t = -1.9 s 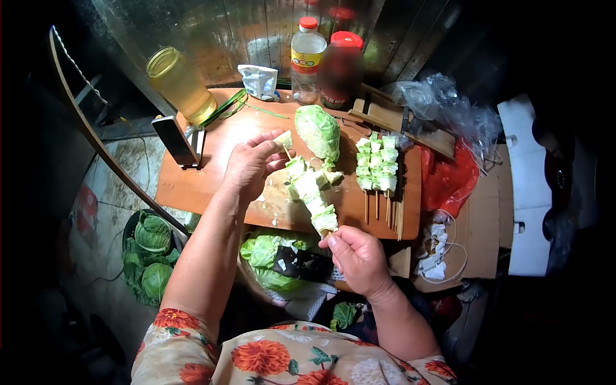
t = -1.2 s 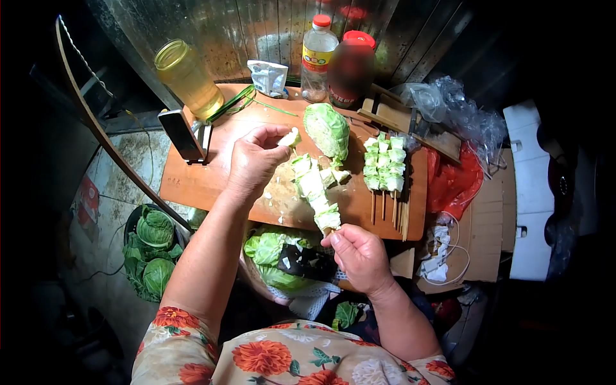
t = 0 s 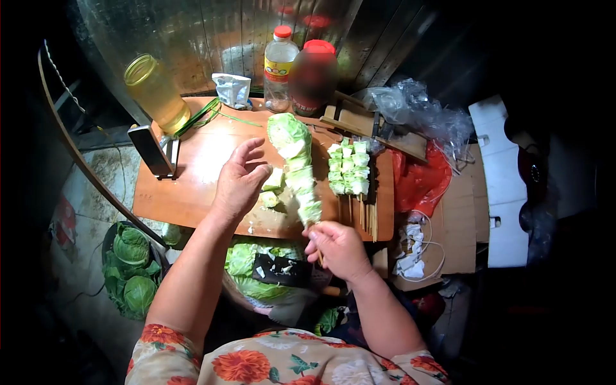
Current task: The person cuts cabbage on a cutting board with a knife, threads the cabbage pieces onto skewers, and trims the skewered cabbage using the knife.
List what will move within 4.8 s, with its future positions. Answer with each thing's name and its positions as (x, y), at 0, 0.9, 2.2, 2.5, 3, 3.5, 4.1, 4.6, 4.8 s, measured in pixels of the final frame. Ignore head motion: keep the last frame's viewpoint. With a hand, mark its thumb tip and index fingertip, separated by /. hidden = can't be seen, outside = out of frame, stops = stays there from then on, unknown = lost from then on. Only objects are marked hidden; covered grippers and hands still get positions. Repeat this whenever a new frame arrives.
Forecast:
bamboo skewer loaded with cabbage: (302, 186) (339, 175) stops
bamboo skewer: hidden hidden hidden hidden hidden (373, 211) (288, 200) (269, 198) (271, 199)
leafy cabbage piece: hidden hidden (270, 199) (270, 199) hidden hidden (268, 158) (243, 153) (244, 152)
left hand: (268, 167)/(264, 140) (333, 232)/(344, 211) (366, 296)/(376, 289) (259, 170)/(257, 162) (268, 185)/(265, 176) (270, 181)/(261, 180) (257, 155)/(258, 156) (236, 153)/(235, 152) (241, 158)/(237, 148)
right hand: (313, 232)/(306, 235) (316, 218)/(311, 215) (309, 239)/(307, 237) (389, 203)/(389, 204) (379, 210)/(383, 211) (376, 213)/(380, 217) (308, 230)/(315, 229) (291, 234)/(299, 235) (292, 235)/(298, 237)

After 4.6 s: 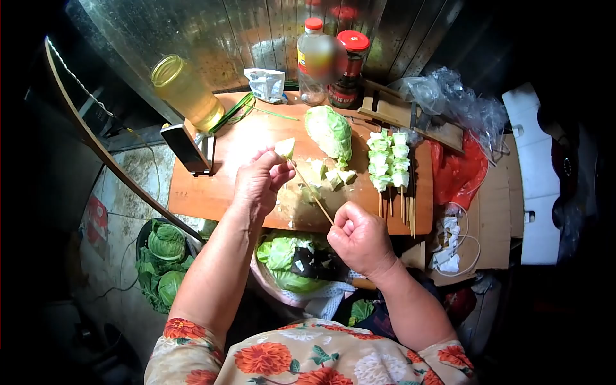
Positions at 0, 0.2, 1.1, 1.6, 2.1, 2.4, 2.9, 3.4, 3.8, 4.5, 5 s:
bamboo skewer: (313, 193) (314, 194) (339, 193) (340, 193) (344, 176) (340, 177) (318, 193) (319, 194) (322, 194) (343, 195) (363, 177)
leafy cabbage piece: (285, 148) (285, 147) (341, 190) (341, 188) (352, 186) (350, 190) (330, 207) (331, 208) (333, 210) (348, 202) (372, 191)
pale cabbage chunk: hidden hidden hidden hidden hidden hidden (282, 146) (282, 142) (291, 145) (338, 183) (360, 173)
left hand: (277, 148)/(275, 147) (282, 153)/(277, 143) (336, 201)/(333, 181) (334, 199)/(332, 182) (317, 198)/(305, 187) (321, 205)/(308, 190) (273, 147)/(274, 140) (283, 152)/(275, 134) (285, 146)/(283, 135) (331, 177)/(330, 168) (311, 159)/(308, 156)
right hand: (335, 230)/(343, 231) (335, 231)/(342, 232) (343, 207)/(346, 211) (346, 205)/(347, 209) (355, 205)/(356, 210) (352, 210)/(355, 212) (339, 227)/(343, 232) (338, 227)/(342, 229) (339, 230)/(344, 234) (349, 217)/(350, 222) (373, 210)/(373, 214)

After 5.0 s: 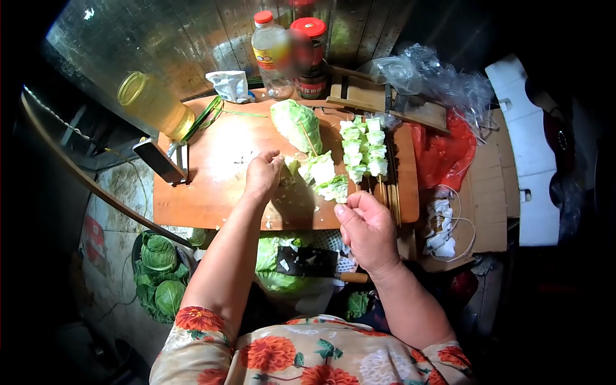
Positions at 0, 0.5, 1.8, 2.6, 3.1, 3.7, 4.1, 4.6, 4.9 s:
bamboo skewer: (323, 173) (332, 175) (291, 194) (294, 196) (308, 188) (339, 174) (344, 175) (315, 190) (311, 192)
leafy cabbage piece: (332, 189) (342, 192) (302, 210) (304, 211) (316, 204) (347, 190) (351, 192) (326, 206) (322, 208)
pale cabbage chunk: (321, 169) (329, 172) (289, 192) (292, 194) (307, 186) (338, 173) (342, 174) (314, 191) (310, 193)
green cabbage chunk: hidden (288, 168) (260, 139) (267, 140) (302, 167) (333, 153) (338, 155) (307, 174) (304, 176)
whitish cabbage piece: hidden hidden hidden hidden hidden hidden hidden (283, 152) (270, 145)
left hand: (281, 156)/(279, 153) (288, 168)/(283, 168) (256, 147)/(250, 139) (262, 147)/(256, 137) (286, 164)/(289, 160) (304, 174)/(298, 169) (319, 180)/(308, 173) (283, 156)/(281, 148) (268, 152)/(265, 141)
right hand: (338, 208)/(338, 211) (348, 211)/(350, 216) (313, 232)/(319, 234) (312, 231)/(317, 234) (322, 222)/(323, 225) (354, 208)/(353, 214) (358, 212)/(357, 218) (335, 224)/(338, 227) unknown

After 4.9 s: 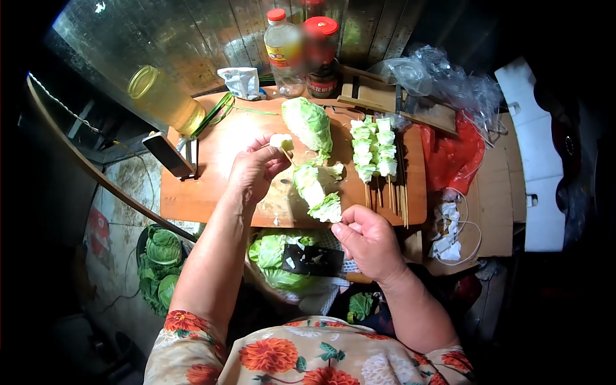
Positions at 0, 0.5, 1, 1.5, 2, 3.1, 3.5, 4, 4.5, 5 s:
bamboo skewer: (321, 189) (315, 193) (317, 194) (324, 185) (365, 171) (310, 192) (294, 195) (298, 195) (302, 196) (288, 192)
leafy cabbage piece: (332, 205) (325, 208) (328, 210) (333, 201) (371, 187) (323, 210) (307, 212) (310, 211) (313, 213) (302, 214)
pale cabbage chunk: (320, 190) (314, 193) (317, 194) (324, 184) (364, 170) (310, 193) (294, 196) (298, 195) (302, 197) (290, 196)
green cabbage chunk: (314, 173) (308, 176) (311, 176) (320, 169) (361, 152) (301, 175) (285, 178) (290, 177) (295, 179) (282, 179)
whitish cabbage piece: (281, 141) (283, 139) (292, 144) (314, 155) (354, 137) (291, 159) (273, 162) (280, 162) (286, 163) (275, 163)
small cabbage piece: (335, 171) (335, 171) (335, 171) (335, 171) (332, 168) (274, 134) (260, 138) (272, 141) (283, 150) (271, 150)
left hand: (279, 148)/(276, 137) (282, 147)/(276, 130) (278, 139)/(278, 134) (297, 148)/(297, 144) (332, 167)/(326, 162) (262, 137)/(272, 130) (253, 141)/(256, 131) (265, 150)/(266, 135) (269, 150)/(277, 144) (252, 138)/(281, 141)

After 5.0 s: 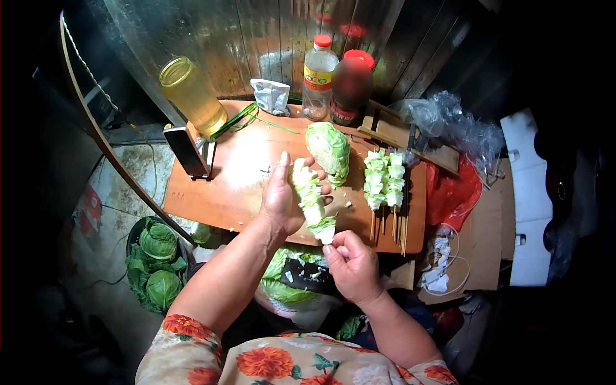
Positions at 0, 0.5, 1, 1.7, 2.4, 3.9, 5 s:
bamboo skewer: (313, 209) (312, 215) (314, 216) (325, 204) (325, 207) (246, 179) (260, 184)
cleaver with wooden handle: (308, 276) (308, 276) (308, 276) (308, 276) (308, 276) (310, 223) (304, 213)
leafy cabbage piece: (322, 230) (319, 235) (319, 235) (330, 226) (329, 230) (257, 188) (273, 192)
pale cabbage chunk: (314, 213) (313, 219) (314, 220) (326, 206) (326, 209) hidden hidden
green cabbage chunk: (309, 195) (309, 202) (309, 203) (321, 187) (321, 191) hidden hidden
whitish cabbage piece: (304, 180) (305, 186) (306, 189) (318, 174) (319, 178) hidden hidden
small cabbage piece: (299, 167) (300, 173) (303, 177) (312, 163) (313, 167) hidden hidden
left hand: (286, 153)/(310, 161) (288, 161)/(305, 176) (290, 166)/(307, 181) (313, 194)/(330, 175) (311, 196)/(332, 177) (237, 170)/(238, 153) (254, 194)/(254, 167)
right hand: (329, 248)/(332, 249) (325, 248)/(329, 254) (324, 246)/(328, 252) (336, 246)/(339, 243) (333, 251)/(339, 248) (338, 279)/(341, 275) (327, 267)/(337, 263)

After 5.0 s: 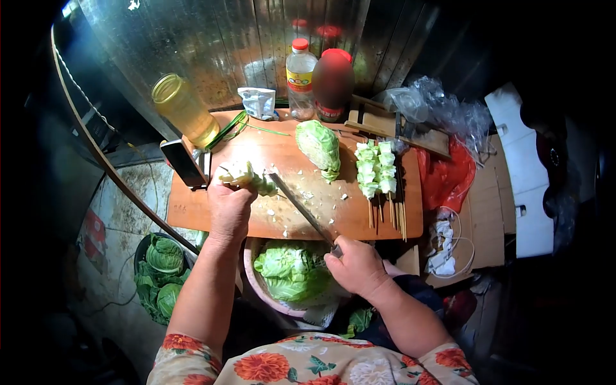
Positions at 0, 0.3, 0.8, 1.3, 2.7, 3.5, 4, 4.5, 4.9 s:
bamboo skewer: (255, 182) (270, 191) (269, 190) (268, 188) (251, 177) (248, 183) (271, 188) (262, 191) (255, 188)
cleaver with wooden handle: (301, 207) (297, 197) (295, 200) (294, 200) (289, 200) (290, 205) (280, 203) (290, 208) (309, 206)
leafy cabbage piece: (269, 188) (284, 203) (284, 200) hidden hidden hidden hidden hidden (269, 202)
left hand: (251, 192)/(249, 167) (263, 199)/(258, 171) (264, 197)/(256, 170) (259, 193)/(251, 166) (253, 185)/(242, 161) (253, 187)/(248, 171) (277, 193)/(271, 178) (260, 181)/(253, 170) (244, 191)/(241, 167)
right hand: (328, 255)/(338, 251) (322, 254)/(335, 253) (321, 253)/(332, 252) (317, 256)/(331, 253) (320, 257)/(332, 251) (321, 258)/(332, 249) (315, 258)/(324, 249) (321, 261)/(330, 255) (335, 252)/(341, 246)

